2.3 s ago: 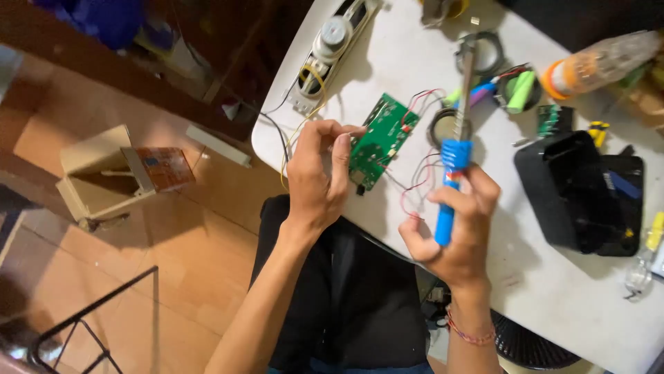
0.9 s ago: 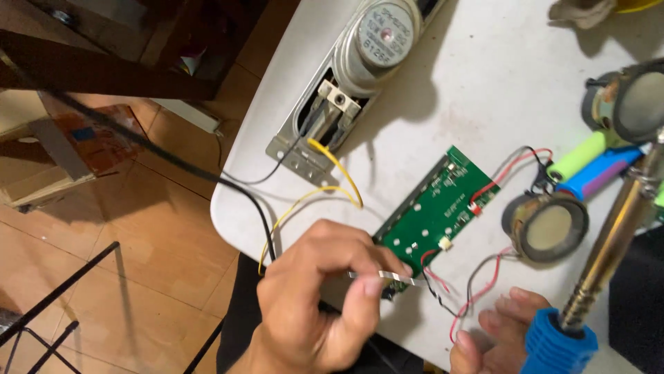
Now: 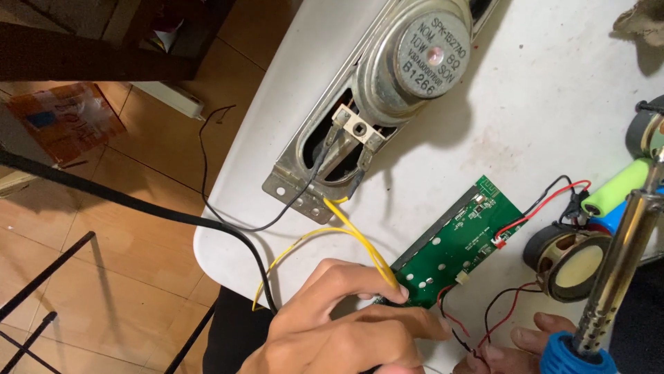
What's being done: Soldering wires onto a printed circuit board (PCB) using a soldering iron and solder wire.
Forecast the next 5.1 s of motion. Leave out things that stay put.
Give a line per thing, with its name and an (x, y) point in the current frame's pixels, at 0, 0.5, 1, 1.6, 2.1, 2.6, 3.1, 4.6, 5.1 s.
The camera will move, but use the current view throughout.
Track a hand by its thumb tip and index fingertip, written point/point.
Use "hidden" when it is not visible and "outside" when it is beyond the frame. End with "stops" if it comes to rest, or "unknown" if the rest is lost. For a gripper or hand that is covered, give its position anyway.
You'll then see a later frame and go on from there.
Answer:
blue-handled soldering iron: (600, 317) (610, 312) (558, 337) outside outside outside outside outside outside
piece of solder wire: (432, 359) (443, 371) outside outside outside outside outside outside outside
thin red and black wires: (492, 324) (499, 324) (471, 327) (481, 363) stops
left hand: (414, 323)/outside (413, 341)/(413, 356) (416, 366)/(410, 364) outside outside outside outside outside outside
right hand: (514, 348)/(512, 333) (564, 333)/(547, 315) (450, 364)/(454, 366) outside outside outside outside outside outside

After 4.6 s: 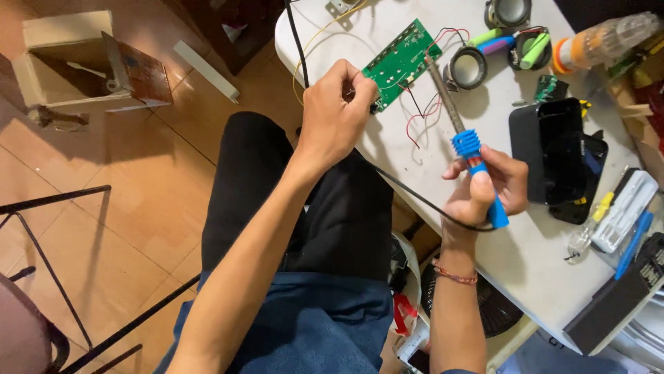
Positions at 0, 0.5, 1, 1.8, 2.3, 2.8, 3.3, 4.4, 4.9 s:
blue-handled soldering iron: (466, 143) (468, 144) (463, 157) (462, 160) (460, 162) (459, 163) (458, 164) (456, 165) (463, 167)
right hand: (479, 176)/(482, 156) (488, 175)/(483, 157) (490, 186)/(485, 172) (485, 190)/(480, 182) (483, 193)/(483, 182) (486, 191)/(481, 182) (483, 193)/(478, 184) (482, 195)/(477, 182) (489, 201)/(485, 189)

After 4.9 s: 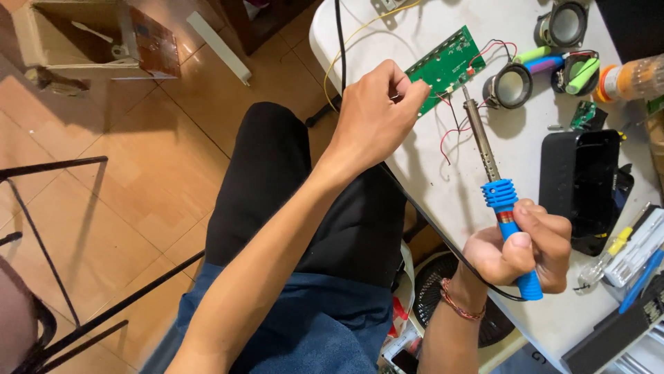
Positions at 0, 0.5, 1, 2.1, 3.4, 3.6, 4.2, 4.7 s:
right hand: (524, 234)/(519, 219) (528, 225)/(524, 214) (529, 222)/(523, 207) (528, 222)/(523, 207) (523, 221)/(522, 206) stops

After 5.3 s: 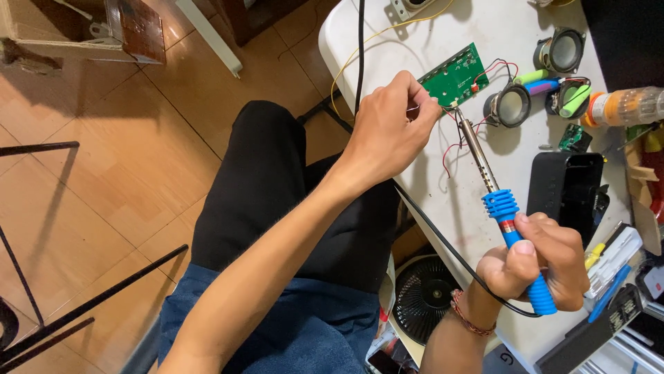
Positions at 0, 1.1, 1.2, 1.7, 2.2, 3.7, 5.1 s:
blue-handled soldering iron: (500, 205) (562, 158) (575, 158) (584, 158) (526, 192) (557, 225) (526, 206)
piece of solder wire: (444, 108) (460, 76) (459, 78) (461, 75) hidden hidden hidden
left hand: (428, 102)/(419, 115) (442, 75)/(438, 85) (442, 73)/(435, 86) (447, 74)/(439, 78) (428, 62)/(430, 62) outside (431, 128)/(442, 111)
right hand: (526, 240)/(522, 225) (502, 195)/(509, 175) (508, 192)/(512, 176) (495, 176)/(497, 171) (430, 215)/(466, 186) outside (475, 212)/(487, 196)

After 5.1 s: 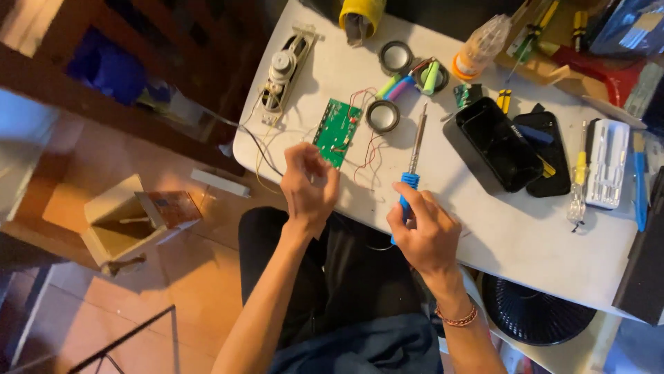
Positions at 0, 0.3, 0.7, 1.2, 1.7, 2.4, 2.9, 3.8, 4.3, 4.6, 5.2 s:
blue-handled soldering iron: (410, 181) (407, 176) (393, 165) (409, 152) (404, 153) (397, 151) (394, 153) (373, 150) (372, 151) (371, 150) (362, 151)
thin red and black wires: (366, 162) (366, 162) (366, 162) (366, 162) (366, 162) (366, 162) (359, 165) (357, 163) (351, 167) stops
left hand: (326, 167)/(318, 155) (323, 162)/(314, 151) (321, 159)/(311, 145) (323, 168)/(314, 147) (329, 175)/(326, 167) (354, 191)/(364, 183) (355, 178)/(354, 180) (328, 166)/(332, 162) (331, 161)/(337, 154) stops
right hand: (401, 202)/(396, 186) (410, 206)/(390, 196) (385, 192)/(382, 190) (402, 177)/(395, 178) (401, 179)/(389, 178) (397, 174)/(386, 178) (395, 175)/(387, 180) (363, 181)/(373, 179) (361, 180)/(371, 179) (360, 182)/(370, 178) (361, 177)/(364, 182)

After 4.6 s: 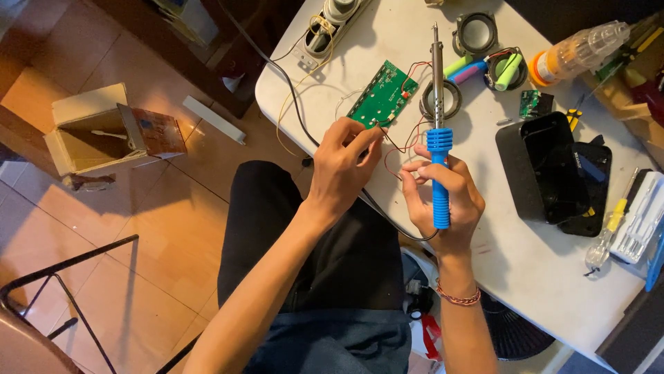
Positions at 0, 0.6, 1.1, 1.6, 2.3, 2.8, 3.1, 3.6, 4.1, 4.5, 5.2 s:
blue-handled soldering iron: (440, 139) (431, 137) (432, 132) (436, 138) (484, 147) (469, 126) (440, 118) (462, 112) (436, 114) (430, 113) (471, 108)
thin red and black wires: (397, 151) (397, 150) (397, 150) (397, 149) (410, 148) (402, 151) (400, 152) (418, 138) (405, 148) (401, 149) (407, 145)
left hand: (373, 135)/(382, 133) (373, 134)/(381, 134) (376, 133)/(383, 134) (375, 131)/(379, 135) (373, 131)/(380, 131) (372, 133)/(379, 131) (373, 133)/(379, 133) (373, 135)/(379, 135) (375, 136)/(379, 134) (385, 143)/(401, 122) (387, 155)/(392, 144)
right hand: (401, 169)/(419, 170) (407, 165)/(413, 173) (411, 161)/(413, 167) (382, 169)/(411, 166) (422, 168)/(455, 180) (426, 155)/(443, 157) (403, 147)/(415, 146) (417, 138)/(435, 140) (405, 147)/(413, 146) (405, 144)/(408, 142) (427, 135)/(441, 134)

